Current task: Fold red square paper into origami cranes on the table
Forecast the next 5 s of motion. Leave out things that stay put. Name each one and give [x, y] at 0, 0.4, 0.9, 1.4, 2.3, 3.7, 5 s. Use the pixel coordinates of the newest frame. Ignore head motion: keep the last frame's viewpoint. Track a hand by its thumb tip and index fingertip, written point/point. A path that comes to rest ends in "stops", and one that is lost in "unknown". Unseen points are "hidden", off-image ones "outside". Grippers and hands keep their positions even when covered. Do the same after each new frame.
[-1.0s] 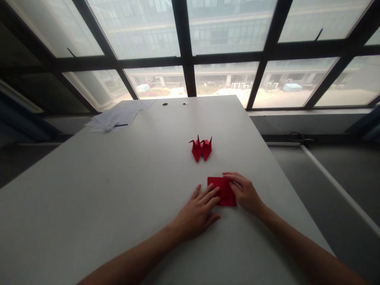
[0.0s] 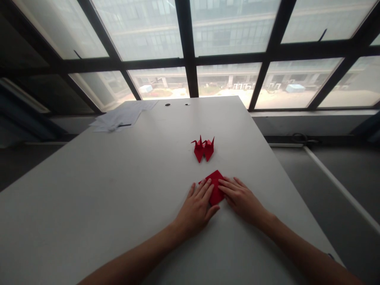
left hand: [219, 207]/[216, 185] [214, 202]/[213, 185] [218, 209]/[220, 187] [217, 206]/[218, 186] [213, 198]/[214, 196] [222, 218]/[216, 191] [210, 198]/[212, 190]
right hand: [226, 195]/[216, 188] [232, 188]/[220, 182] [229, 190]/[218, 182] [223, 202]/[219, 184] [222, 199]/[220, 200] [222, 199]/[217, 192] [219, 204]/[214, 203]

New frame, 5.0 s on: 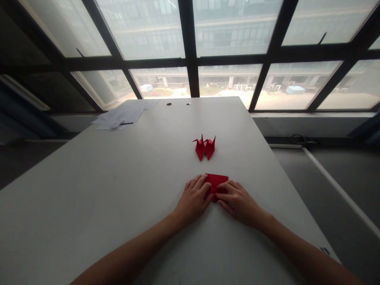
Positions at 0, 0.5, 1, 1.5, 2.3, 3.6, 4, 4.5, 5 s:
left hand: [211, 195]/[213, 187] [212, 195]/[215, 185] [212, 196]/[218, 186] [212, 196]/[217, 184] [213, 197]/[217, 182] [210, 188]/[211, 173] [215, 195]/[222, 188] [216, 201]/[222, 190] [206, 188]/[214, 181]
right hand: [220, 201]/[215, 200] [229, 184]/[225, 176] [228, 187]/[223, 179] [223, 196]/[218, 197] [222, 198]/[216, 197] [221, 207]/[216, 204] [221, 205]/[216, 202] [227, 193]/[220, 189] [230, 189]/[221, 183]

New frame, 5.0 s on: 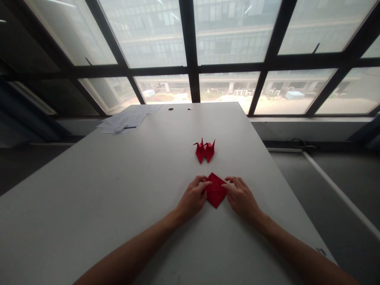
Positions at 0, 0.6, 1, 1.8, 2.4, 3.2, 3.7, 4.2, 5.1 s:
red folded origami paper: [216, 190] [215, 187] [212, 183] [220, 188] [221, 193] [223, 197] [221, 197] [215, 192] [216, 191]
left hand: [206, 190]/[213, 183] [221, 210]/[223, 198] [213, 195]/[216, 195] [213, 198]/[221, 191] [216, 203]/[221, 201] [216, 205]/[222, 196] [215, 201]/[221, 189] [219, 210]/[222, 189] [213, 195]/[211, 178]
right hand: [229, 191]/[220, 185] [231, 190]/[223, 180] [235, 187]/[225, 177] [231, 188]/[226, 176] [229, 189]/[224, 175] [228, 188]/[226, 176] [230, 194]/[222, 194] [231, 199]/[219, 197] [230, 205]/[222, 197]

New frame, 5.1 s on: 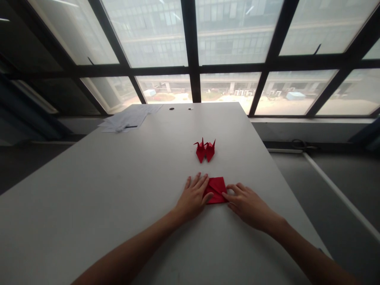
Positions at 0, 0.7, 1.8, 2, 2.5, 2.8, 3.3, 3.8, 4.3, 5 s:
left hand: [213, 194]/[211, 177] [219, 212]/[220, 192] [215, 199]/[220, 195] [216, 198]/[219, 194] [218, 210]/[216, 185] [222, 210]/[222, 185] [218, 204]/[220, 182] [208, 190]/[213, 191] [209, 198]/[217, 182] [213, 202]/[221, 188]
right hand: [230, 204]/[222, 196] [232, 195]/[224, 188] [231, 185]/[229, 175] [231, 186]/[229, 175] [231, 186]/[229, 175] [231, 186]/[229, 175] [234, 183]/[231, 179] [228, 194]/[222, 194] [225, 194]/[219, 190] [226, 195]/[222, 193]

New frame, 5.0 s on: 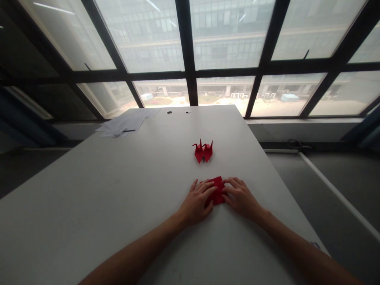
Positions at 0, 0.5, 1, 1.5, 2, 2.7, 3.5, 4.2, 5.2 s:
red folded origami paper: [215, 191] [214, 190] [214, 190] [215, 192] [216, 192] [215, 192] [217, 196] [219, 200] [215, 203]
left hand: [212, 203]/[220, 188] [215, 201]/[218, 188] [212, 201]/[218, 190] [206, 203]/[218, 186] [208, 199]/[216, 186] [207, 197]/[209, 196] [207, 196]/[213, 186] [209, 191]/[212, 191] [211, 191]/[211, 174]
right hand: [225, 195]/[221, 194] [221, 199]/[218, 189] [223, 201]/[218, 197] [226, 195]/[218, 190] [227, 194]/[220, 190] [221, 204]/[220, 192] [226, 191]/[222, 192] [226, 187]/[225, 190] [221, 191]/[218, 180]

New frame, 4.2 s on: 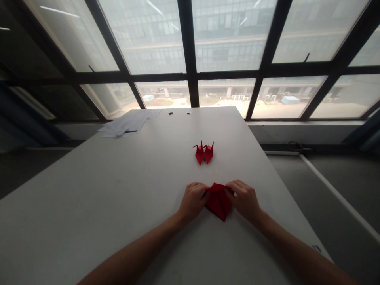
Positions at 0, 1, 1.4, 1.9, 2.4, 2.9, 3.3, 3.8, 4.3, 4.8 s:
red folded origami paper: [219, 201] [216, 205] [220, 205] [221, 206] [221, 207] [222, 207] [221, 203] [224, 195] [223, 193] [218, 186]
left hand: [209, 192]/[213, 192] [211, 192]/[211, 175] [221, 215]/[225, 203] [220, 214]/[230, 205] [220, 216]/[227, 212] [220, 215]/[228, 209] [228, 254]/[230, 210] [220, 215]/[226, 199] [216, 210]/[219, 207] [207, 189]/[207, 192]
right hand: [227, 188]/[226, 192] [222, 192]/[219, 181] [225, 190]/[220, 184] [225, 190]/[218, 184] [220, 198]/[218, 181] [226, 187]/[221, 174] [227, 190]/[219, 180] [232, 184]/[229, 172] [239, 179]/[232, 173] [230, 188]/[230, 171]

